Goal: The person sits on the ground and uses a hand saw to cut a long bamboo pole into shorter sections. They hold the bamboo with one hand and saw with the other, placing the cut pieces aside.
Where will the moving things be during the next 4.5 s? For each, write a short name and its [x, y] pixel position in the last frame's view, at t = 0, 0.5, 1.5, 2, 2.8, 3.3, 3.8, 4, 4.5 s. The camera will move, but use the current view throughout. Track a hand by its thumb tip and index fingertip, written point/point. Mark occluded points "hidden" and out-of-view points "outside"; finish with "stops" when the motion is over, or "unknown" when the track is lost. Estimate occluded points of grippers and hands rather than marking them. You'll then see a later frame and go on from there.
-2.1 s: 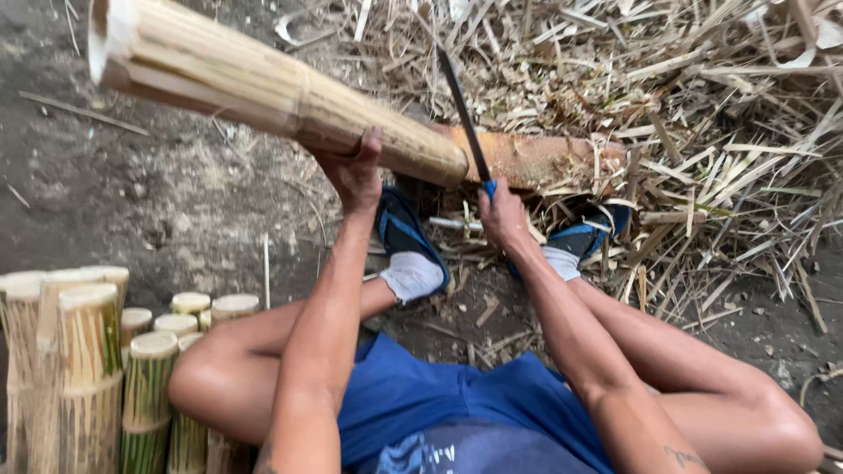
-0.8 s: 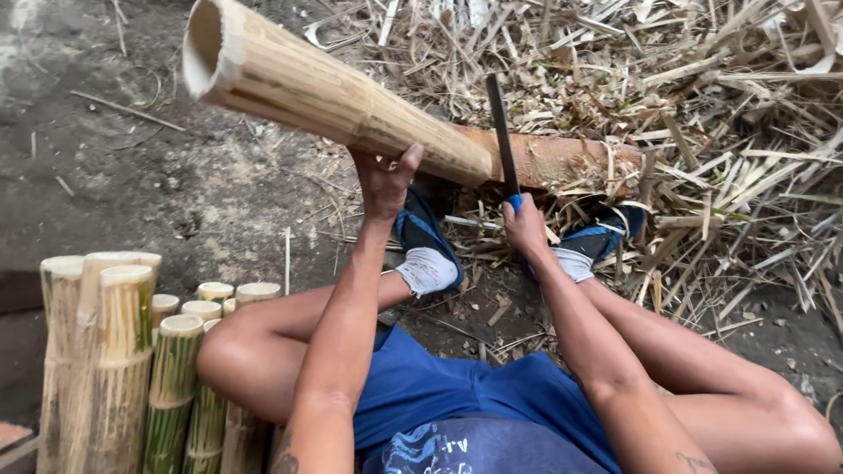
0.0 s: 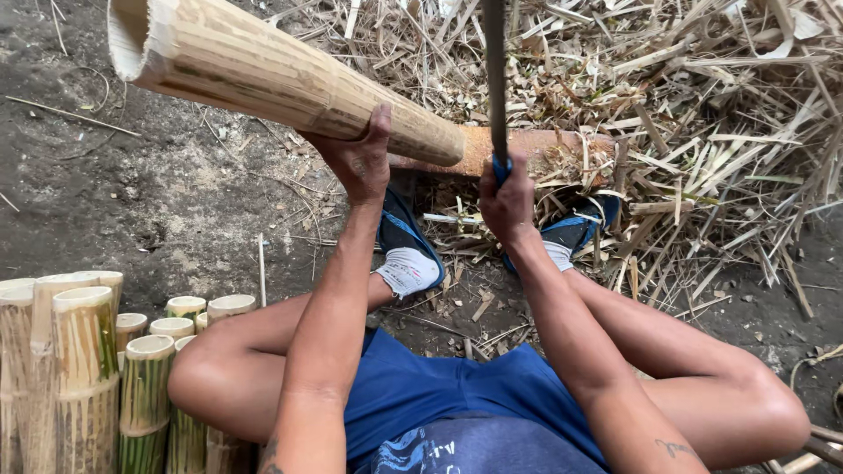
peeled bamboo tube: [303, 88] [294, 95] [297, 98] [295, 98] [299, 93] [291, 100] [291, 100] [297, 96] [296, 92]
blue-handled machete: [498, 95] [488, 92] [476, 90] [469, 140] [476, 94] [478, 95] [474, 91] [470, 126] [459, 125]
left hand: [386, 115]/[289, 103] [370, 121]/[296, 96] [365, 140]/[328, 102] [371, 126]/[295, 95] [381, 130]/[303, 102] [372, 131]/[291, 106] [376, 135]/[294, 109] [379, 133]/[298, 104] [374, 136]/[316, 99]
right hand: [488, 164]/[499, 157] [488, 163]/[496, 155] [485, 168]/[495, 163] [481, 198]/[493, 194] [480, 169]/[488, 165] [484, 171]/[495, 165] [482, 169]/[492, 166] [478, 174]/[490, 173] [481, 178]/[492, 176]

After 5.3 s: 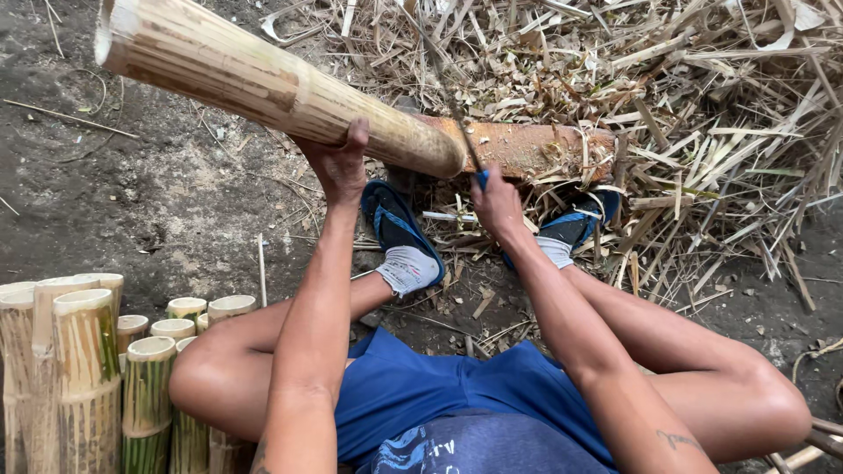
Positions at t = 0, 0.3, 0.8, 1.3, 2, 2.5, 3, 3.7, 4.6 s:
peeled bamboo tube: [292, 96] [290, 97] [284, 94] [297, 94] [311, 91] [309, 97] [310, 99] [313, 100] [313, 86]
blue-handled machete: [461, 125] [468, 95] [463, 136] [490, 97] [460, 129] [478, 113] [474, 122] [475, 114] [502, 87]
left hand: [366, 129]/[284, 104] [362, 133]/[294, 103] [364, 130]/[285, 106] [379, 135]/[302, 103] [385, 143]/[331, 98] [379, 133]/[306, 99] [384, 134]/[314, 103] [384, 142]/[350, 102] [392, 121]/[313, 94]
right hand: [480, 183]/[491, 178] [483, 176]/[494, 173] [476, 196]/[488, 192] [484, 176]/[494, 171] [480, 184]/[489, 183] [489, 183]/[498, 181] [486, 178]/[494, 177] [493, 183]/[501, 182] [504, 171]/[513, 163]

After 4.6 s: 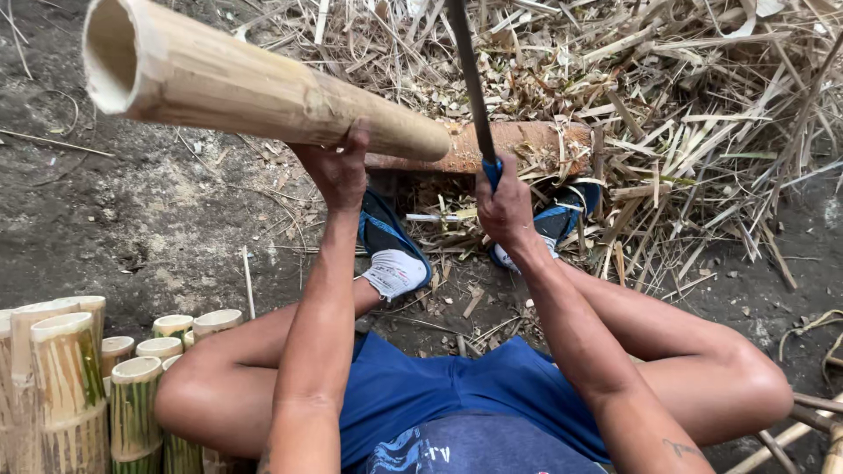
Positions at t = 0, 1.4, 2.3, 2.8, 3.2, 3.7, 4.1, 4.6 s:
blue-handled machete: [474, 92] [476, 93] [455, 135] [470, 94] [441, 97] [458, 94] [452, 128] [454, 101]
left hand: [366, 131]/[285, 108] [361, 138]/[291, 111] [374, 146]/[298, 112] [365, 140]/[287, 117] [377, 140]/[312, 113] [367, 145]/[314, 114] [371, 148]/[315, 110] [354, 142]/[271, 127]
right hand: [481, 175]/[490, 167] [479, 170]/[490, 159] [474, 193]/[486, 189] [474, 172]/[484, 167] [462, 170]/[474, 167] [470, 171]/[480, 169] [469, 184]/[480, 183] [470, 184]/[481, 181]

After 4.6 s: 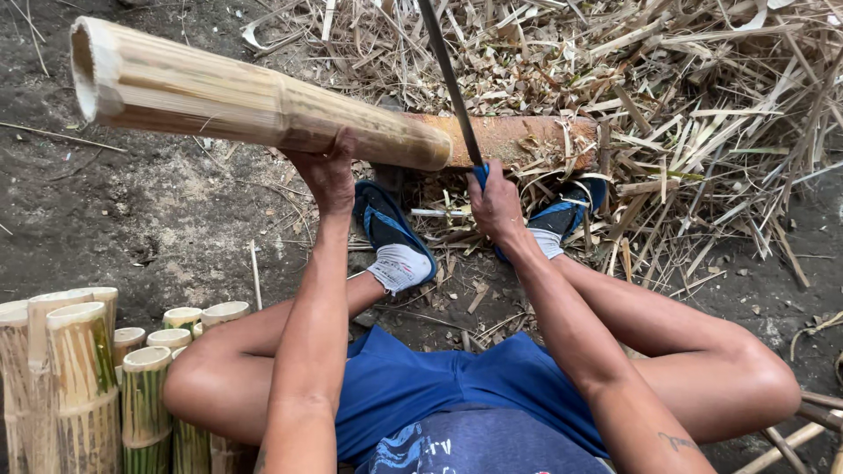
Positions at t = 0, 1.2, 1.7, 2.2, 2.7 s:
peeled bamboo tube: [274, 109] [277, 133] [230, 101] [71, 366] [205, 434]
blue-handled machete: [456, 95] [446, 89] [461, 154] [275, 136] [111, 340]
left hand: [353, 136]/[271, 122] [352, 155]/[286, 130] [327, 147]/[221, 117] [137, 308]/outside [248, 411]/[170, 385]
right hand: [473, 179]/[484, 176] [466, 175]/[478, 169] [468, 202]/[480, 203] [330, 198]/[342, 200] [235, 333]/[217, 297]

